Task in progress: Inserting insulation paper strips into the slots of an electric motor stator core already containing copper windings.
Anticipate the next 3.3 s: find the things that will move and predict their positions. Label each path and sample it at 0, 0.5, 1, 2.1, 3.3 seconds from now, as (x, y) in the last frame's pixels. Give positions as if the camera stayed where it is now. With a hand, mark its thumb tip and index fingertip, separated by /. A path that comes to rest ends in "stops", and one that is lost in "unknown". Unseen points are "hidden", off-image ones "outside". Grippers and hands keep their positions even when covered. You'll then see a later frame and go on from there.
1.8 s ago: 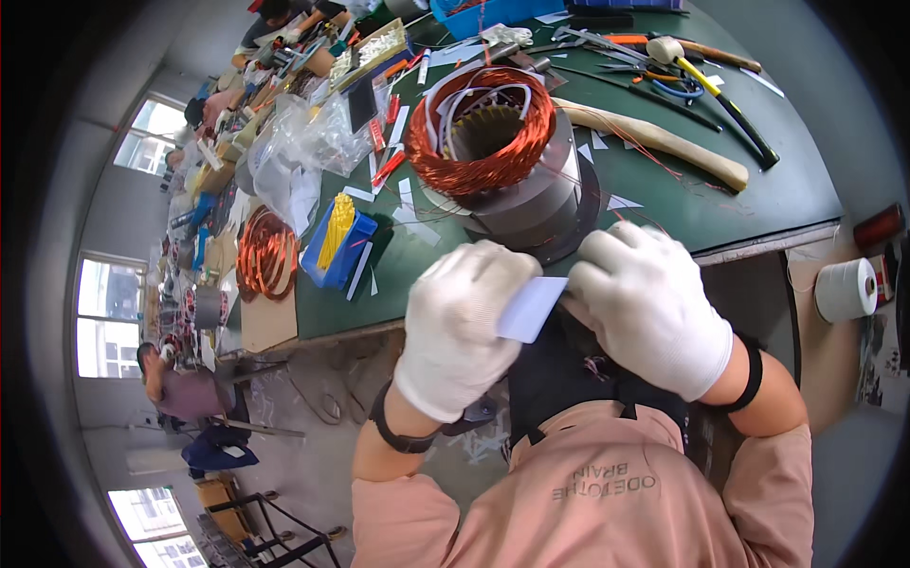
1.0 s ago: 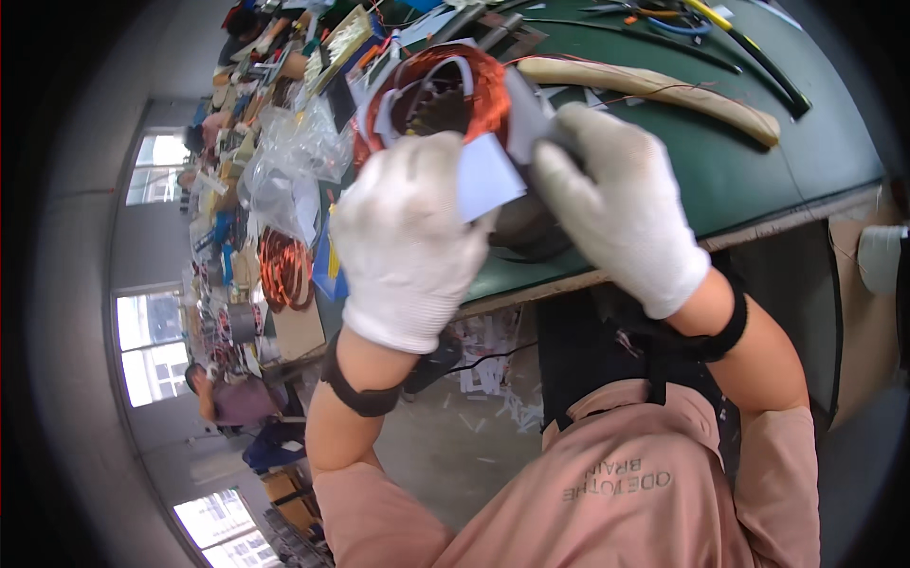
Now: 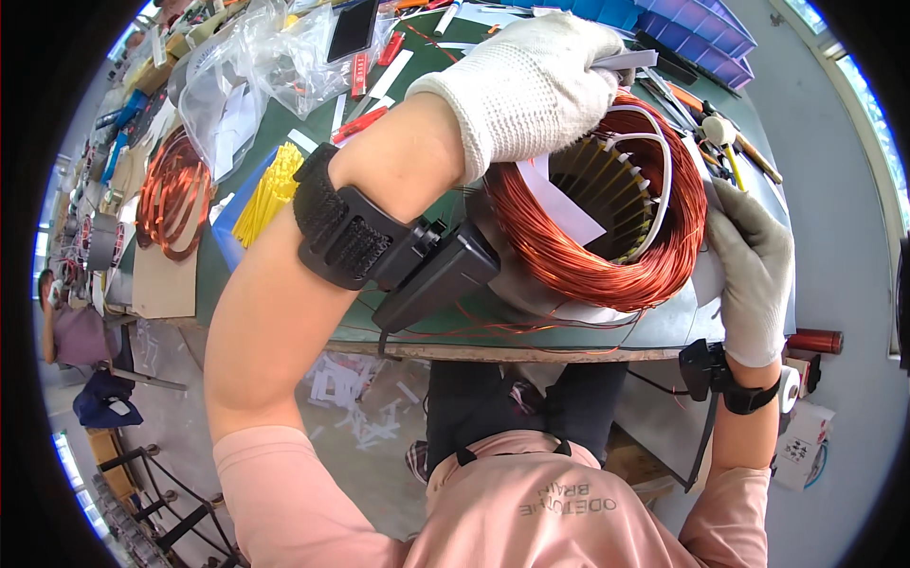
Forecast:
stack of white insulation papers: (626, 61) (647, 65) (650, 64) (629, 72) (610, 66)
white insulation paper sheet: (702, 192) (706, 164) (696, 134) (658, 114) (668, 127)
left hand: (618, 67)/(617, 72) (626, 77)/(624, 75) (623, 79)/(619, 80) (658, 95)/(643, 107) (632, 101)/(624, 102)
right hand: (709, 213)/(698, 187) (712, 197)/(697, 173) (713, 186)/(697, 165) (694, 151)/(652, 112) (686, 162)/(670, 152)

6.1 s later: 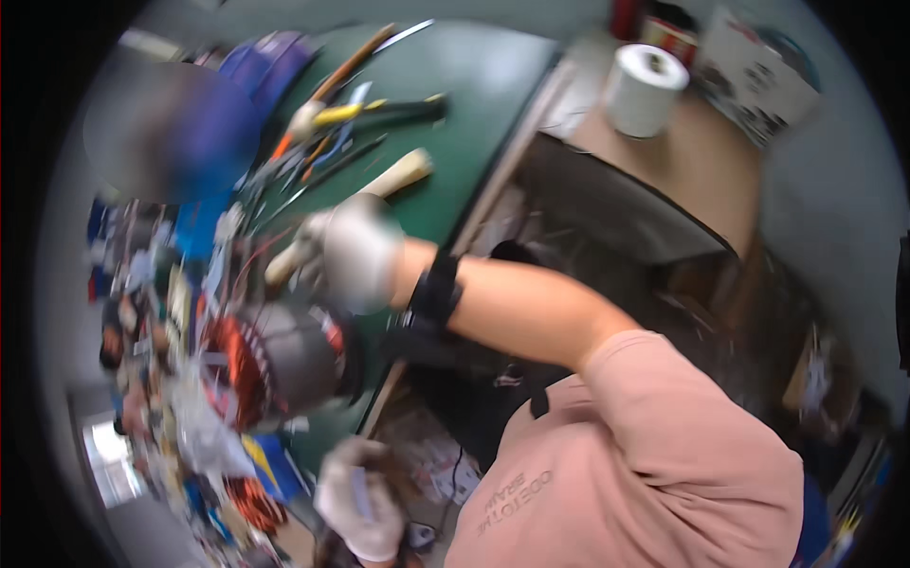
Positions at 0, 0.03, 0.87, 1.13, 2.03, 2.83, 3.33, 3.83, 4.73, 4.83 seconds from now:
stack of white insulation papers: (361, 493) (392, 478) (442, 329) (453, 322) (450, 333) (359, 415) (469, 323) (443, 345) (383, 513) outside
white insulation paper sheet: hidden hidden hidden hidden hidden hidden hidden (509, 286) (354, 401) (282, 320)
left hand: (362, 457)/(359, 427) (388, 458)/(397, 428) (434, 313)/(451, 285) (447, 299)/(462, 275) (446, 308)/(464, 292) (331, 403)/(346, 381) (461, 299)/(487, 282) (430, 320)/(454, 312) (382, 494)/(372, 476) outside/(345, 563)
right hand: (310, 221)/(301, 242) (314, 225)/(303, 246) (454, 339)/(461, 333) (467, 319)/(465, 318) (466, 327)/(464, 326) (274, 224)/(282, 247) (531, 289)/(521, 295) (525, 289)/(518, 295) (374, 392)/(375, 386) (278, 315)/(288, 320)

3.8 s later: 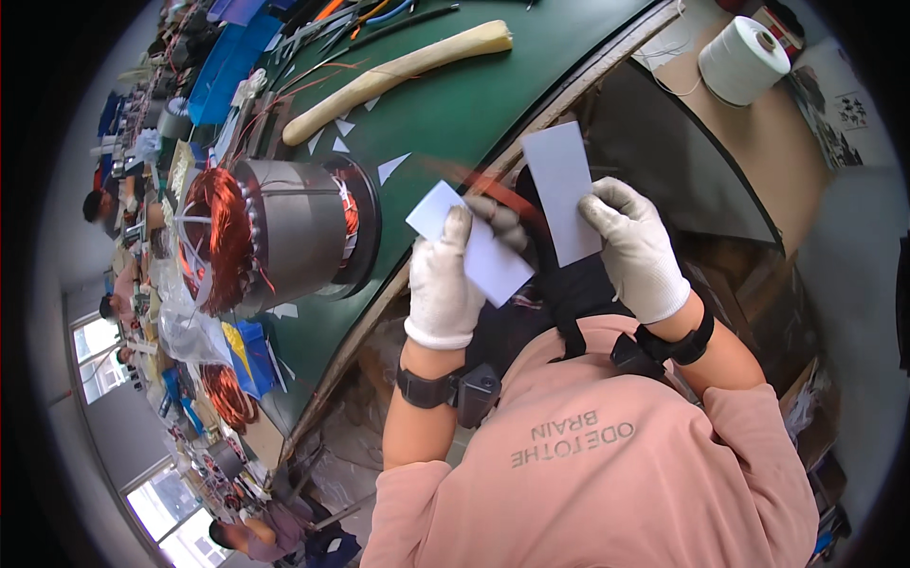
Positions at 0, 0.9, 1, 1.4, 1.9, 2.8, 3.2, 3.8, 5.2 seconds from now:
stator core with copper windings: (277, 234) (277, 234) (277, 234) (277, 234) (248, 239) (245, 238) (264, 217) (302, 176) (294, 195)
stack of white insulation papers: (471, 244) (365, 449) outside (325, 339) (291, 322) (238, 293) (152, 210) (198, 113) (179, 133)
white insulation paper sheet: (562, 192) (348, 299) (270, 186) (304, 192) (249, 203) (249, 188) (298, 130) (260, 94) (230, 101)
left hand: (461, 210)/(491, 207) (366, 424)/(358, 401) (339, 537)/(313, 519) (308, 334)/(298, 304) (343, 302)/(341, 282) (265, 289)/(221, 255) (162, 194)/(166, 188) (234, 156)/(239, 134) (219, 172)/(226, 161)
right hand: (580, 199)/(569, 204) (375, 290)/(378, 283) (267, 177)/(279, 188) (335, 185)/(339, 180) (242, 195)/(255, 170) (268, 186)/(282, 188) (285, 120)/(289, 124) (268, 108)/(284, 103) (239, 115)/(251, 93)

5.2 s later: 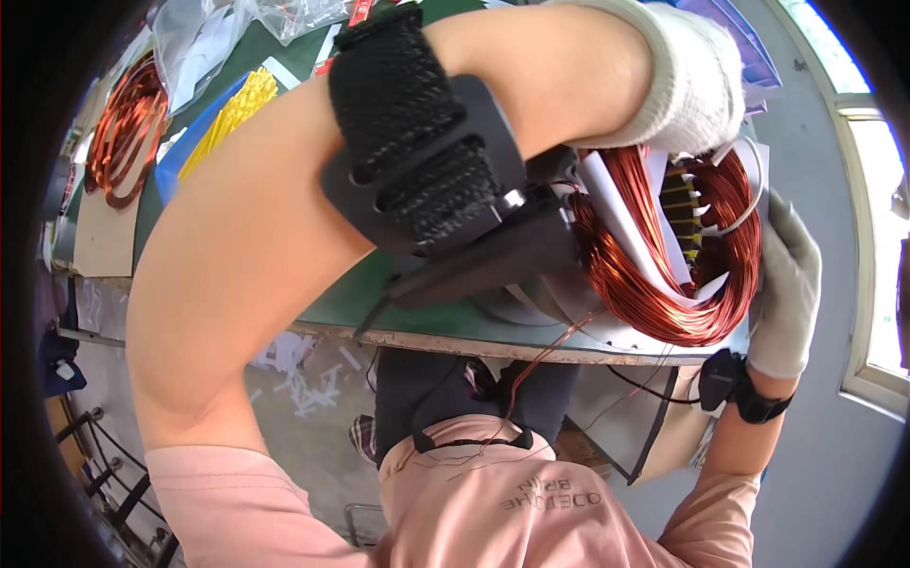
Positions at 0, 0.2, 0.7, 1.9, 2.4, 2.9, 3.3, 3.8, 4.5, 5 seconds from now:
stator core with copper windings: (647, 244) (653, 247) (664, 250) (659, 244) (662, 243) (655, 248) (642, 232) (661, 239) (673, 251) (674, 253)
white insulation paper sheet: (761, 177) (761, 173) (767, 170) (770, 211) (763, 201) (764, 202) (752, 182) (757, 186) (760, 191) (751, 175)
left hand: (669, 106)/(659, 97) (678, 124)/(673, 115) (654, 136)/(647, 129) (687, 124)/(677, 117) (663, 123)/(671, 112) (679, 126)/(667, 109) (695, 116)/(674, 106) unknown
right hand: (762, 220)/(747, 182) (758, 219)/(742, 186) (757, 235)/(747, 194) (759, 249)/(740, 229) (748, 232)/(730, 217) (752, 233)/(738, 211) (754, 213)/(740, 186) (751, 222)/(737, 186) (755, 216)/(734, 183) (754, 205)/(729, 177)

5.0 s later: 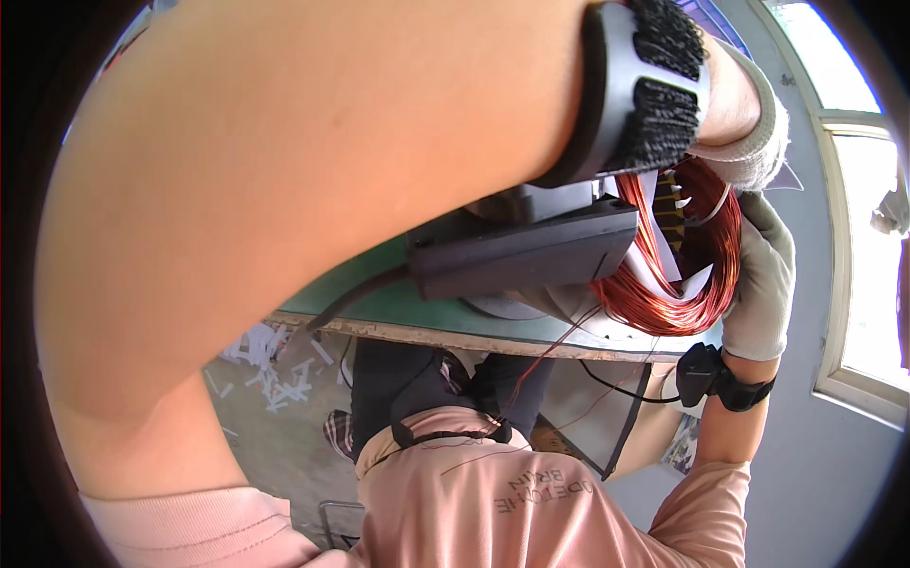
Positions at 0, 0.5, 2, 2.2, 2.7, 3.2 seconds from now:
stator core with copper windings: (654, 253) (617, 227) (616, 212) (635, 227) (650, 227) (633, 228)
stack of white insulation papers: hidden (699, 81) (685, 49) (684, 113) (707, 62) (677, 98)
white insulation paper sheet: (733, 181) (725, 166) (701, 184) (710, 204) (704, 241) (709, 255)
right hand: (735, 210)/(711, 182) (733, 212)/(713, 180) (712, 202)/(699, 146) (721, 213)/(701, 164) (727, 184)/(712, 154) (743, 183)/(731, 172)

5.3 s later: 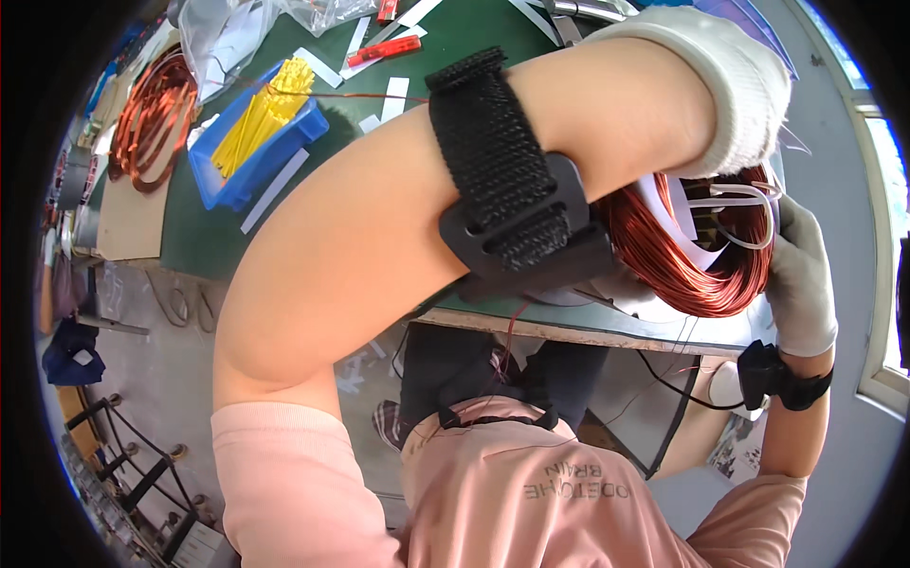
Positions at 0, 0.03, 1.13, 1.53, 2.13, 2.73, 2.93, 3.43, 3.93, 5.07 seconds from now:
stator core with copper windings: (675, 241) (673, 239) (635, 207) (616, 188) stops
stack of white insulation papers: (793, 141) (797, 136) (757, 118) (722, 96) (441, 46) (465, 202) (463, 217) (593, 377) (576, 365) (615, 354)
left hand: (749, 118)/(730, 86) (752, 122)/(732, 88) (733, 112)/(717, 81) (711, 97)/(695, 72) (568, 35)/(506, 32) (513, 206)/(466, 143) (489, 234)/(476, 212) (593, 361)/(622, 321) (609, 380)/(592, 322) (622, 367)/(620, 341)
right hand: (745, 221)/(726, 199) (741, 225)/(724, 198) (785, 182)/(764, 162) (722, 87)/(711, 107) (670, 400)/(682, 369) (741, 124)/(708, 100) (745, 198)/(719, 177) (594, 375)/(554, 369) (573, 384)/(549, 362) (634, 359)/(613, 359)

